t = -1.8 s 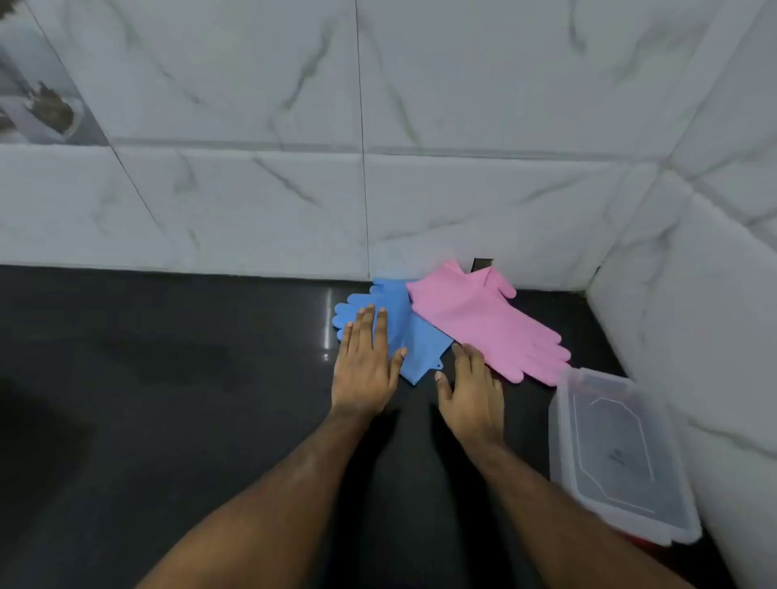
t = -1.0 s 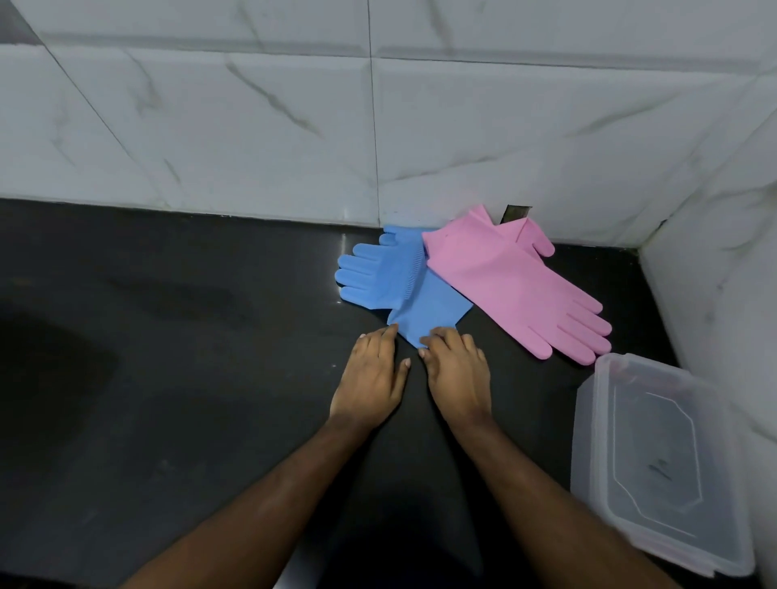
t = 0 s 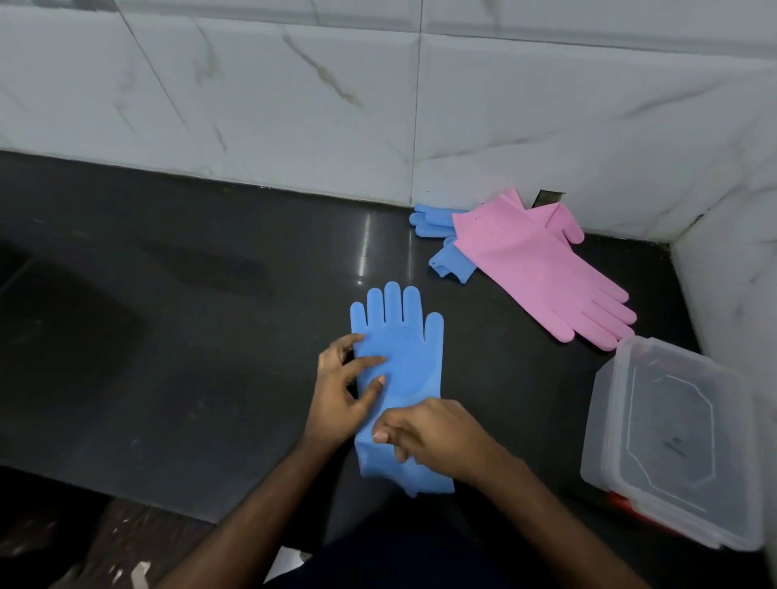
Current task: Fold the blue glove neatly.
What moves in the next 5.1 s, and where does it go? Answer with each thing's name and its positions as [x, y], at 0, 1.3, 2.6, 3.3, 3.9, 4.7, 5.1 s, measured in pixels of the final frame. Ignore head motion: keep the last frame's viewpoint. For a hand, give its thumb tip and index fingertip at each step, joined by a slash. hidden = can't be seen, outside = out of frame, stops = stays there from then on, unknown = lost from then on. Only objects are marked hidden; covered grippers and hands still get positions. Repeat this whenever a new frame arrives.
blue rubber glove: [401, 376] [404, 459] [404, 459] [404, 459] [404, 459] [447, 476] [445, 473]
blue rubber glove: [443, 240] [443, 240] [430, 383] [394, 394] [401, 380] [398, 396] [397, 396]
left hand: [383, 377]/[383, 358] [410, 309]/[413, 291] [413, 342]/[419, 327] [355, 335]/[370, 328] [383, 365]/[375, 327] [363, 357]/[368, 348] [366, 359]/[355, 359]
right hand: [374, 426]/[380, 427] [446, 280]/[450, 266] [481, 348]/[464, 343] [411, 345]/[417, 319] [421, 344]/[420, 313] [425, 351]/[421, 324] [430, 346]/[442, 324]

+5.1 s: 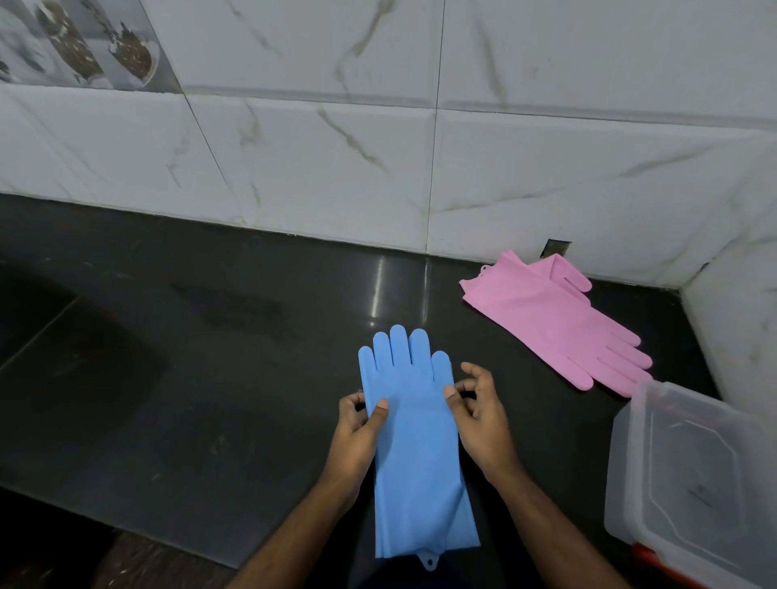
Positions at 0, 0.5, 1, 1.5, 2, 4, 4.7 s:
blue rubber glove: [464, 528] [459, 533] hidden hidden hidden hidden [432, 539]
blue rubber glove: [416, 437] [409, 434] [409, 436] [409, 432] [408, 437] [413, 451] [420, 469]
left hand: [386, 398]/[375, 398] [380, 458]/[368, 434] [386, 467]/[370, 432] [393, 480]/[368, 420] [398, 530]/[398, 475] [394, 504]/[396, 481] [387, 517]/[412, 513]
right hand: [449, 387]/[460, 366] [449, 472]/[453, 445] [449, 502]/[454, 475] [465, 507]/[456, 500] [462, 532]/[454, 520] [458, 505]/[450, 471] [488, 522]/[463, 510]

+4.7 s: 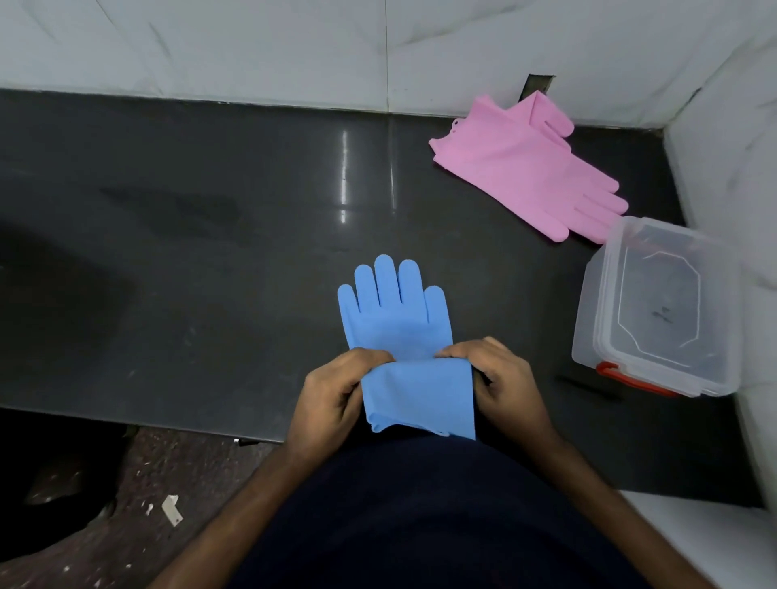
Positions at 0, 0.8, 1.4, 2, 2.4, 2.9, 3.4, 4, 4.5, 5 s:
blue rubber glove: [416, 395] [402, 326] [395, 327] [399, 334] [395, 334] [397, 334] [404, 337] [397, 336] stops
left hand: [370, 371]/[393, 363] [371, 320]/[382, 346] [371, 323]/[386, 345] [377, 336]/[389, 353] [368, 331]/[392, 340] [370, 333]/[390, 348] [395, 323]/[373, 294] [370, 309]/[374, 335] [364, 312]/[375, 319] [382, 343]/[375, 318]
right hand: [465, 363]/[442, 355] [442, 315]/[463, 348] [412, 313]/[435, 276] [423, 301]/[430, 267] [410, 311]/[421, 265] [410, 299]/[416, 288] [420, 295]/[426, 299] [432, 305]/[427, 303] [435, 328]/[440, 334] [437, 328]/[442, 333]

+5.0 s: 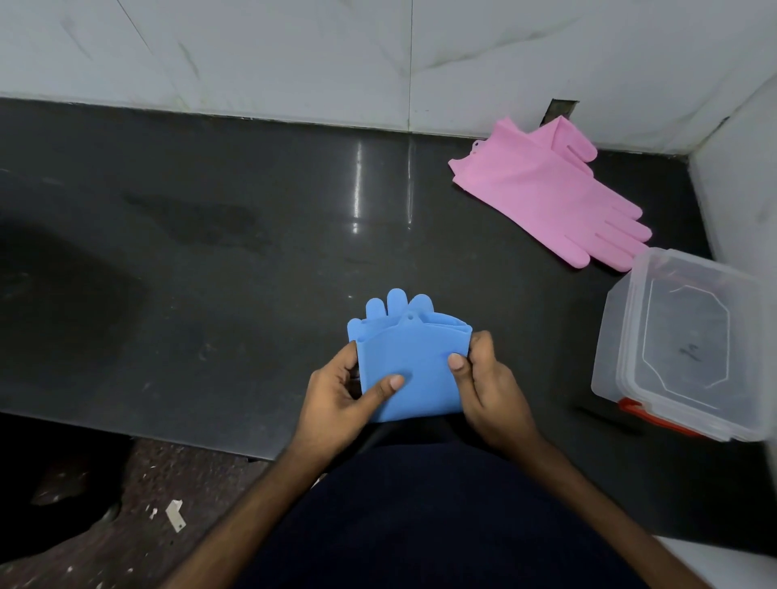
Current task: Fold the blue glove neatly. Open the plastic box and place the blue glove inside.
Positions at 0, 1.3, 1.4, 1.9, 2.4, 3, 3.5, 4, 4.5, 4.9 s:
blue rubber glove: [413, 364] [408, 356] [407, 357] [410, 361] [396, 347] [325, 342] [303, 335] stops
clear plastic lid: [696, 342] [696, 342] [696, 342] [696, 342] [696, 342] [696, 342] [696, 342] [696, 342] [696, 344] [700, 359]
left hand: [398, 371]/[391, 343] [384, 343]/[353, 344] [384, 342]/[353, 343] [384, 348]/[359, 343] [363, 321]/[351, 326] [289, 332]/[252, 292] [402, 358]/[392, 312] [590, 367]/[578, 319] [705, 320]/[685, 242] [672, 296]/[632, 262]
right hand: [454, 356]/[459, 361] [447, 357]/[457, 354] [446, 362]/[458, 347] [450, 367]/[465, 355] [423, 340]/[434, 348] [346, 340]/[379, 315] [413, 379]/[454, 348] [580, 431]/[616, 386] [682, 444]/[711, 409] [723, 427]/[759, 407]

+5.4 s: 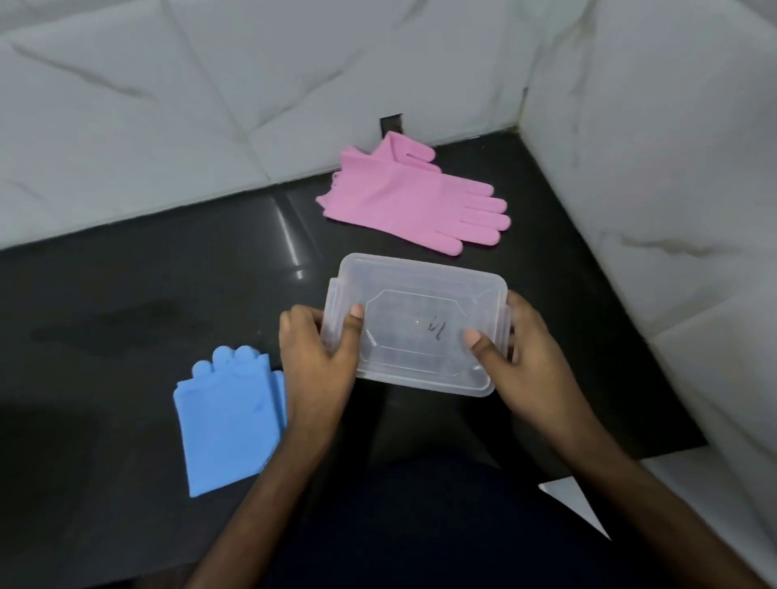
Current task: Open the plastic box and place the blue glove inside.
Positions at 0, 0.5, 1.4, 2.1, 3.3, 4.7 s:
clear plastic box with red latches: [419, 330] [366, 331] [354, 316] stops
clear plastic lid: [419, 323] [365, 323] [354, 307] [353, 214] [543, 309] [539, 304]
left hand: [355, 308]/[329, 330] [306, 349]/[291, 339] [326, 361]/[286, 312] [246, 259]/[254, 234] [491, 269]/[512, 278] [221, 338]/[225, 323]
right hand: [470, 331]/[489, 291] [419, 317]/[440, 285] [425, 311]/[410, 299] [439, 228]/[420, 213] [510, 307]/[510, 278] [284, 366]/[274, 341]

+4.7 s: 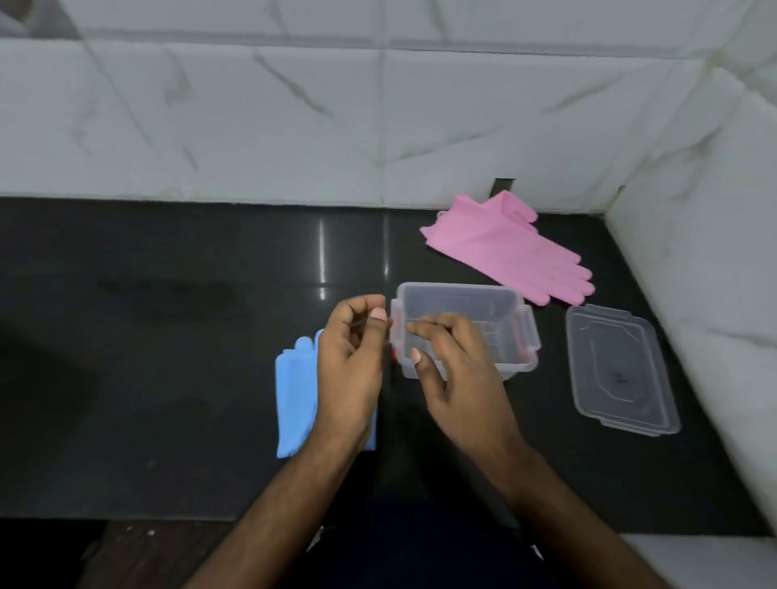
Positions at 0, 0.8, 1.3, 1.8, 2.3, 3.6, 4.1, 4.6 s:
blue rubber glove: [300, 395] [315, 395] [312, 412] [344, 367] [417, 364] [457, 306] [458, 328] [451, 342]
left hand: [375, 313]/[381, 302] [294, 375]/[277, 376] [288, 369]/[293, 378] [342, 324]/[332, 325] [477, 331]/[444, 305] [433, 274]/[426, 281] [423, 279]/[419, 269] [417, 290]/[414, 301]
right hand: [418, 351]/[413, 328] [317, 410]/[362, 360] [320, 392]/[332, 381] [363, 372]/[392, 254] [442, 361]/[436, 327] [496, 269]/[498, 263] [493, 286]/[491, 290] [483, 298]/[484, 305]

